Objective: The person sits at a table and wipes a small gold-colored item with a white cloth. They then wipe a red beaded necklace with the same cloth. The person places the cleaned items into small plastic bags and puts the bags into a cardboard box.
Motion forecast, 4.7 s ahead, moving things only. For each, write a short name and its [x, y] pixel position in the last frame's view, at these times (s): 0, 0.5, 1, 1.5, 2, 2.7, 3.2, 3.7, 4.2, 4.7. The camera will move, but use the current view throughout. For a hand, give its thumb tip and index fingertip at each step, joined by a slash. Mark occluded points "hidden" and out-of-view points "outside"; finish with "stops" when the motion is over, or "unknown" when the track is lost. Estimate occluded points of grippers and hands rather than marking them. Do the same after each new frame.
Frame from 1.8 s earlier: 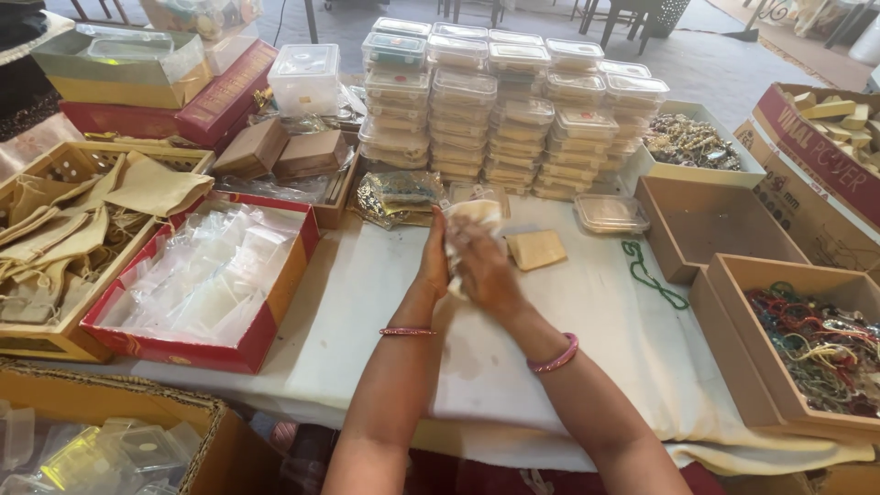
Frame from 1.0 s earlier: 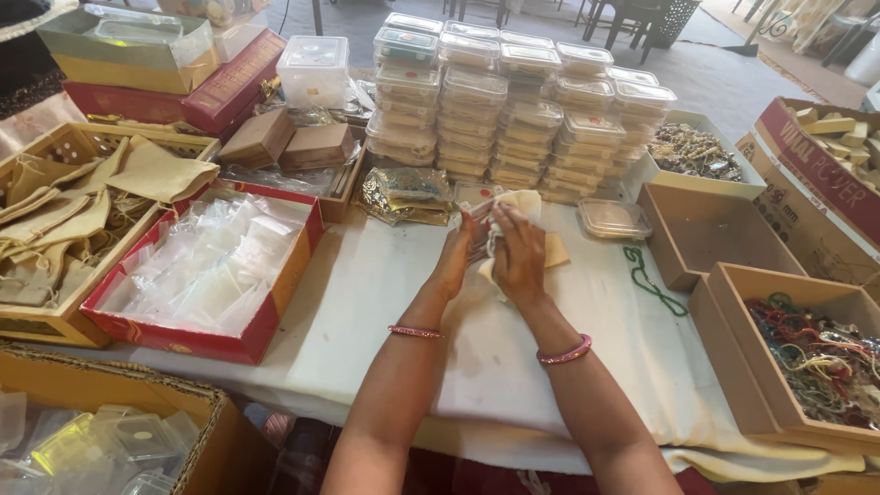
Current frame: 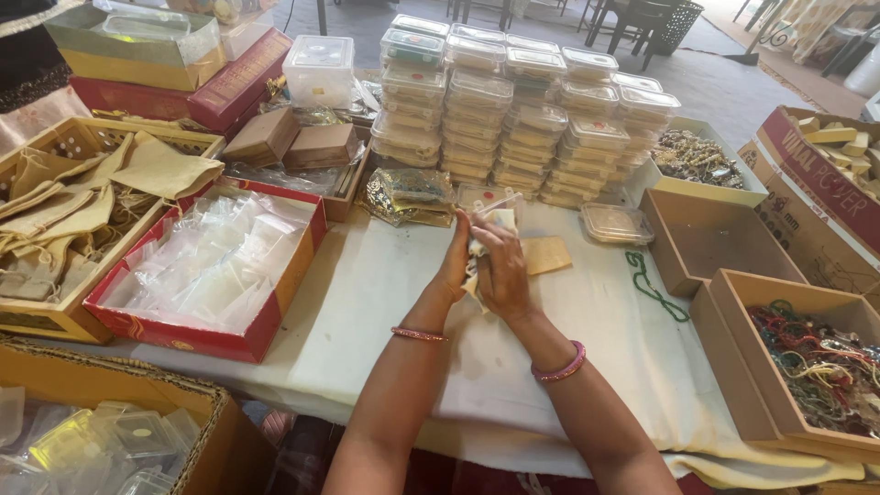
white cloth: [490, 231] [503, 230] [488, 273] [489, 265] [513, 266] [473, 269] [492, 269] [482, 290] [492, 256] [522, 258]
clear hinged plastic box with red sticker: [484, 214] [479, 218] [487, 217] [473, 208] [508, 225] [456, 208] [475, 205] [434, 204] [482, 209] [501, 212]
left hand: [453, 211]/[498, 210] [472, 207]/[490, 201] [475, 215]/[496, 212] [458, 205]/[483, 188] [519, 253]/[516, 216] [470, 217]/[471, 209] [495, 218]/[488, 206] [461, 215]/[457, 197] [496, 245]/[496, 208] [524, 254]/[515, 211]
right hand: [480, 256]/[471, 228] [491, 260]/[486, 251] [490, 260]/[486, 251] [519, 230]/[517, 209] [524, 230]/[538, 199] [483, 247]/[488, 219] [501, 238]/[505, 224] [480, 266]/[476, 266] [496, 236]/[499, 208] [538, 225]/[515, 216]

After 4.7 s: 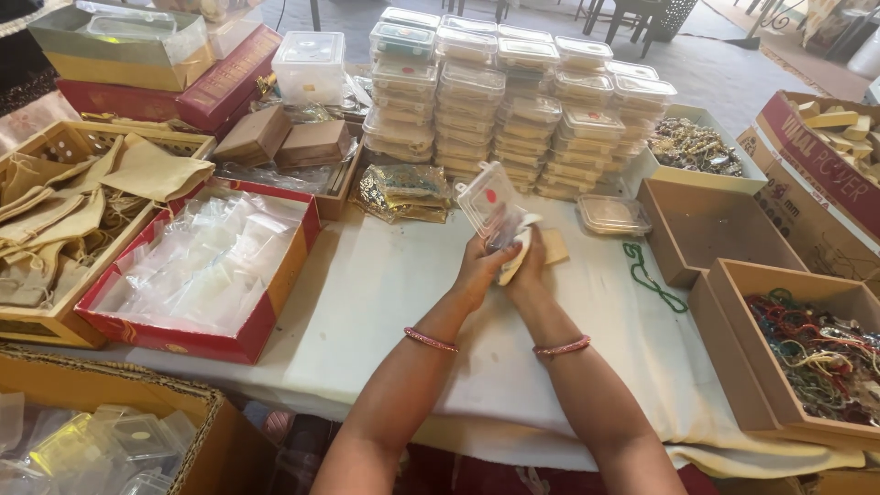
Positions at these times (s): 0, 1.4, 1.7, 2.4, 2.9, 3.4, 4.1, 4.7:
white cloth: [517, 253] [507, 258] [503, 206] [478, 263] [517, 229] [490, 208] [490, 236] [479, 258]
clear hinged plastic box with red sticker: [494, 208] [514, 213] [479, 202] [483, 201] [518, 219] [468, 199] [461, 209] [481, 207]
left hand: [518, 249]/[508, 207] [499, 225]/[515, 217] [468, 211]/[506, 203] [476, 217]/[477, 193] [522, 248]/[515, 216] [449, 206]/[484, 195] [480, 213]/[448, 178] [483, 227]/[476, 185]
right hand: [532, 219]/[509, 211] [523, 211]/[532, 181] [492, 227]/[495, 188] [498, 226]/[492, 217] [523, 220]/[527, 200] [474, 250]/[469, 211] [489, 227]/[494, 216] [476, 239]/[490, 202]

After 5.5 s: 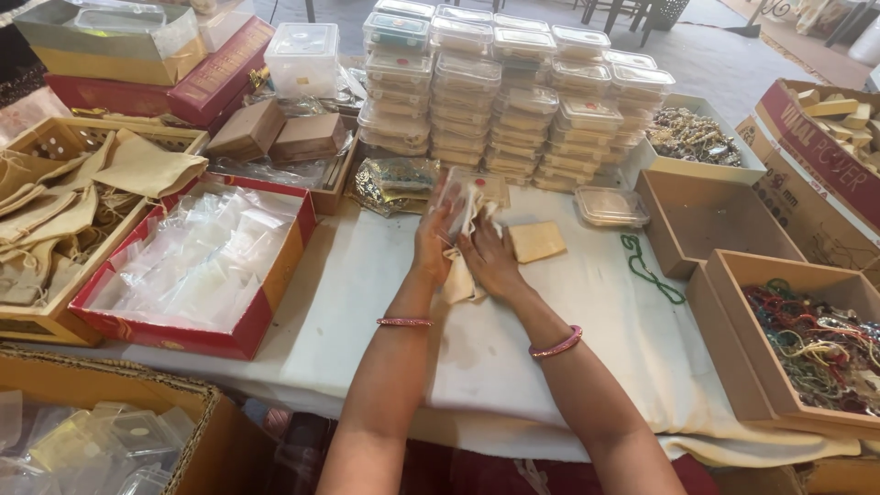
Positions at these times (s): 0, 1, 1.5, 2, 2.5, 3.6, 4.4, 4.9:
white cloth: [465, 261] [469, 274] [484, 247] [471, 227] [472, 247] [605, 226] [603, 234] [603, 234]
clear hinged plastic box with red sticker: [457, 206] [478, 201] [453, 188] [458, 182] [467, 188] [462, 228] [470, 233] [470, 233]
folded tan pouch: [536, 242] [536, 242] [536, 242] [536, 242] [536, 242] [536, 242] [514, 230] [467, 230]
left hand: [446, 203]/[444, 174] [465, 210]/[482, 204] [444, 198]/[467, 187] [448, 198]/[464, 189] [451, 199]/[478, 201] [446, 204]/[434, 198] [449, 242]/[437, 202] [439, 219]/[439, 212]
right hand: [467, 236]/[483, 213] [471, 243]/[480, 228] [489, 226]/[482, 208] [459, 254]/[453, 234] [476, 230]/[474, 213] [576, 227]/[585, 209] [522, 246]/[517, 226] [487, 232]/[481, 215]

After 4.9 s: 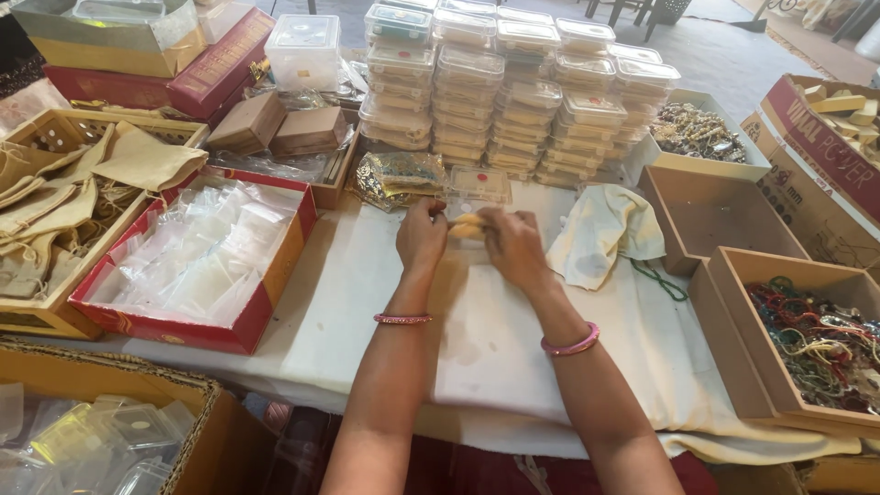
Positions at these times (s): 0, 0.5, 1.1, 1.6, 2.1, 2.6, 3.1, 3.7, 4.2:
clear hinged plastic box with red sticker: [470, 237] [470, 237] [470, 237] [473, 229] [475, 246] [471, 248] [500, 182] [487, 170] [497, 176]
folded tan pouch: [469, 226] [463, 237] [466, 240] [472, 244] [475, 249] [472, 250] [504, 184] [488, 174] [497, 179]
left hand: [441, 215]/[440, 207] [460, 236]/[454, 223] [458, 248]/[444, 241] [439, 191]/[432, 189] [469, 244]/[442, 232] [447, 214]/[423, 218] [460, 215]/[443, 221] [470, 241]/[446, 224] [474, 247]/[455, 235]
right hand: [488, 228]/[483, 211] [475, 245]/[469, 239] [484, 236]/[481, 244] [535, 198]/[512, 195] [495, 244]/[508, 245] [476, 266]/[475, 237] [512, 195]/[513, 192] [492, 195]/[493, 162] [750, 238]/[776, 211]

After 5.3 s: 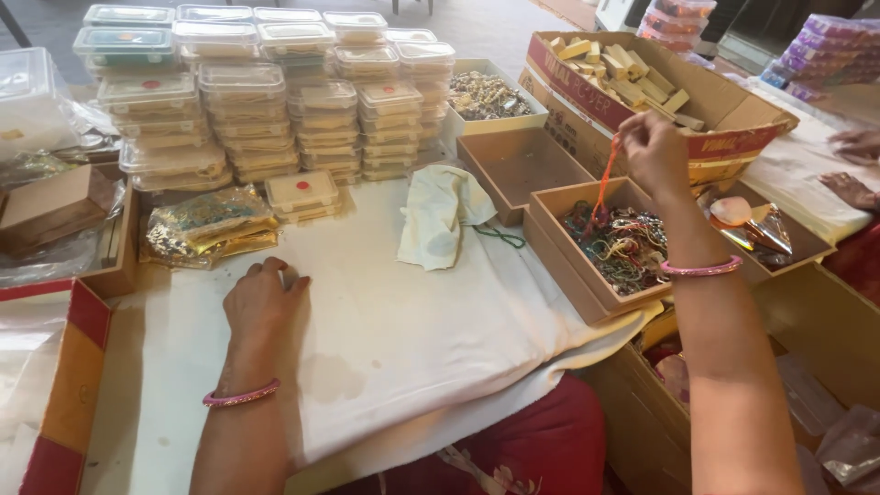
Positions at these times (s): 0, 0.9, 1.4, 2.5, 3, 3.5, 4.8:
white cloth: [441, 212] [438, 223] [433, 224] [383, 256] [331, 252] [397, 233] [316, 257]
red beaded necklace: [604, 186] [334, 293] [334, 282] [326, 271] [306, 280] [338, 265] [363, 244]
left hand: [307, 281]/[282, 267] [256, 243]/[249, 245] [313, 324]/[298, 309] [285, 275]/[282, 266] [299, 286]/[281, 265] [295, 284]/[280, 265] [291, 278]/[270, 270]
right hand: [626, 129]/[621, 130] [410, 189]/[425, 169] [424, 217]/[422, 201] [372, 243]/[382, 232] [343, 277]/[332, 267] [394, 228]/[386, 215] [338, 288]/[301, 283]

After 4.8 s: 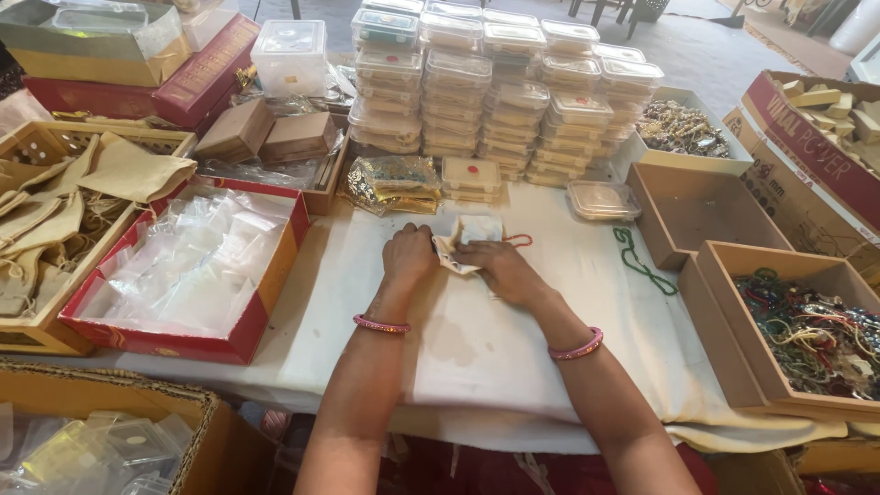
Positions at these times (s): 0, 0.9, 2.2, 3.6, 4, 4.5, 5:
white cloth: [472, 239] [477, 224] [476, 233] [481, 219] [482, 221] [512, 215] [481, 222]
red beaded necklace: [514, 241] [521, 236] hidden [472, 240] [479, 263] [473, 236] [474, 243]
left hand: [443, 251]/[428, 238] [454, 255]/[434, 238] [465, 236]/[460, 233] [479, 240]/[471, 217] [485, 245]/[480, 216] [454, 216]/[450, 211] [490, 242]/[487, 227]
right hand: [483, 274]/[454, 258] [463, 256]/[461, 234] [488, 238]/[477, 220] [509, 227]/[495, 205] [494, 230]/[489, 209] [533, 217]/[525, 200] [501, 232]/[490, 214]

